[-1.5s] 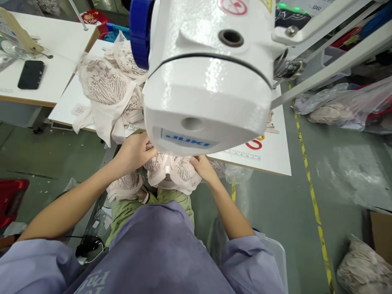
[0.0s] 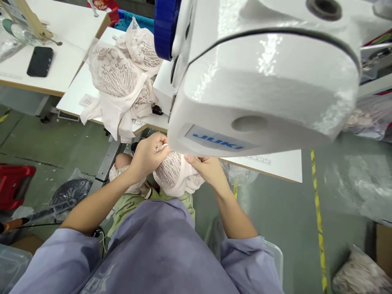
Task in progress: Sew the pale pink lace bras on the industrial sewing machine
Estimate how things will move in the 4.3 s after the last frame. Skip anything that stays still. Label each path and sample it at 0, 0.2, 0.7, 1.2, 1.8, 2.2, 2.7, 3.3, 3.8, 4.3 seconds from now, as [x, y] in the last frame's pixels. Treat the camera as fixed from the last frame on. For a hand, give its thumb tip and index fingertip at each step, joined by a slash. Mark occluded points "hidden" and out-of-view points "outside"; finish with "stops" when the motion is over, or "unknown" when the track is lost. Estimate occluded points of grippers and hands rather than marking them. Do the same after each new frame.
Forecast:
pale pink lace bra: [175, 172] [176, 172] [179, 172] [178, 171] [185, 176] [175, 173] [178, 174] [178, 174] hidden hidden
pale pink lace bra: [122, 177] [122, 177] [122, 177] [122, 177] [122, 177] [126, 184] [120, 191] [172, 224] [179, 216] [183, 178]
left hand: [164, 149]/[162, 150] [164, 148]/[162, 150] [171, 193]/[161, 164] [167, 188]/[170, 171] [165, 184]/[175, 175] [114, 179]/[114, 178] [134, 192]/[129, 201] [169, 191]/[164, 194] [179, 176]/[168, 181] [167, 150]/[166, 151]
right hand: [185, 157]/[188, 164] [185, 156]/[184, 161] [192, 161]/[198, 172] [196, 170]/[194, 176] [215, 178]/[219, 175] [173, 178]/[182, 167] [137, 201]/[138, 182] [191, 215]/[191, 209] [187, 175]/[189, 182] [187, 157]/[184, 160]

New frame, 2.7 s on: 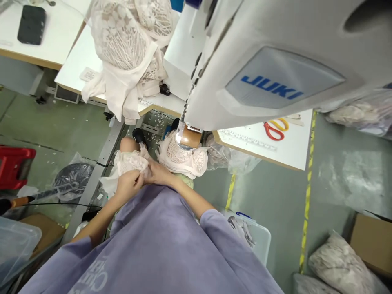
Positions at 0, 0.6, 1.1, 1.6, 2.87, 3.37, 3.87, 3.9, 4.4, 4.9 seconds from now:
pale pink lace bra: [127, 168] [193, 194] hidden [233, 125] [231, 156] hidden [245, 107] hidden [240, 108] [205, 129]
left hand: [139, 174]/[134, 182] [177, 171]/[170, 174] [190, 153]/[179, 158] [177, 127]/[176, 129] [206, 175]/[215, 165] [196, 163]/[180, 168] [181, 127]/[171, 128] [181, 126]/[171, 127] [176, 123]/[167, 118] [173, 119]/[167, 121]
right hand: [142, 182]/[143, 165] [198, 194]/[197, 189] [197, 154]/[197, 163] [198, 136]/[193, 141] [224, 179]/[215, 185] [202, 165]/[197, 167] [197, 138]/[195, 141] [197, 138]/[196, 141] [197, 135]/[197, 136] [206, 140]/[192, 138]

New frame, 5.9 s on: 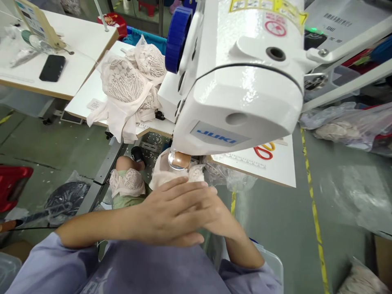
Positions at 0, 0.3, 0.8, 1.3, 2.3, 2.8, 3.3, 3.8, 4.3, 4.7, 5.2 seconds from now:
pale pink lace bra: [181, 186] [178, 198] [172, 178] [171, 177] [173, 172] [173, 175] [173, 177] [185, 174] [185, 174] [185, 174] hidden
pale pink lace bra: [127, 183] [127, 183] [127, 183] [127, 183] [127, 183] [103, 197] [82, 210] [131, 221] [173, 211] [191, 197] [187, 197]
left hand: [197, 227]/[206, 208] [176, 173]/[168, 178] [168, 146]/[169, 147] [167, 144]/[166, 144] [138, 172]/[138, 168] unknown
right hand: [189, 211]/[186, 214] [184, 177]/[181, 181] [184, 158]/[183, 157] [185, 159]/[183, 158] [194, 170]/[194, 173] unknown

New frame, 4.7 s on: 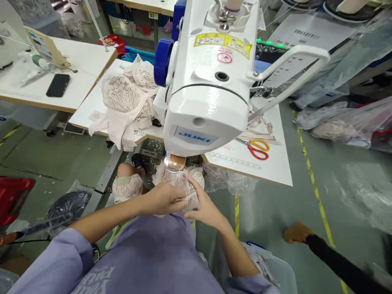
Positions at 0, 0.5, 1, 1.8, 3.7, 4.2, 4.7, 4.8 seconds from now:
pale pink lace bra: [184, 196] [174, 196] [176, 174] [175, 177] [173, 173] [174, 168] stops
left hand: [184, 202]/[172, 204] [181, 177]/[164, 182] [169, 156]/[163, 159] [163, 155]/[160, 157] unknown
right hand: [182, 214]/[185, 180] [185, 183]/[180, 176] [183, 160]/[185, 154] [183, 195]/[178, 188] [182, 166]/[189, 172] [182, 161]/[182, 154] [184, 160]/[185, 156] [186, 161]/[188, 153]

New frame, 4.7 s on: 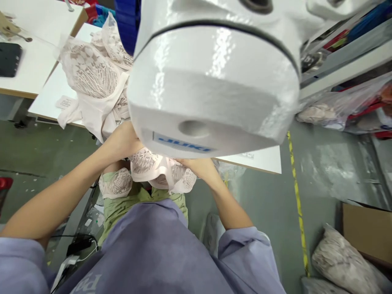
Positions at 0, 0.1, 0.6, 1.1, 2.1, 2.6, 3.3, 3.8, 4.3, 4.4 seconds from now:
pale pink lace bra: [162, 171] [162, 171] [163, 171] [174, 209] [162, 177] [167, 175] [167, 175] [171, 177] [164, 176] [193, 175]
pale pink lace bra: [116, 183] [116, 183] [116, 183] [116, 183] [116, 183] [116, 183] [116, 183] [116, 183] [106, 190] [105, 190]
left hand: [157, 135]/[147, 140] [156, 137]/[149, 139] [143, 140]/[145, 136] [170, 205]/[179, 189] [150, 150]/[150, 150] [143, 162]/[140, 150] [143, 180]/[149, 167] [158, 190]/[163, 181] unknown
right hand: [174, 156]/[176, 151] [176, 157]/[179, 147] [181, 172]/[179, 165] [179, 198]/[180, 198] [170, 158]/[166, 154] [176, 159]/[185, 170] [191, 172]/[191, 180] [189, 175]/[196, 164] [161, 183]/[172, 167] [156, 184]/[166, 167]

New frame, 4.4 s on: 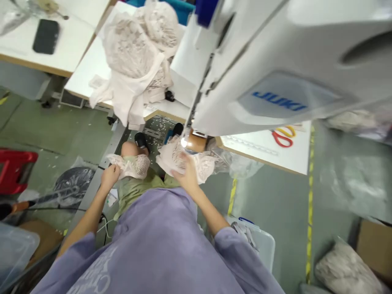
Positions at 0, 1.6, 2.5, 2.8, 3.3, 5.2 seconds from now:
pale pink lace bra: [130, 166] [249, 142] [231, 147] [241, 153] [241, 169] [279, 108]
right hand: [179, 167]/[190, 153] [208, 139]/[209, 151] [197, 174]/[188, 163] [216, 172]/[205, 172] [214, 207]/[209, 209] [210, 138]/[210, 128]

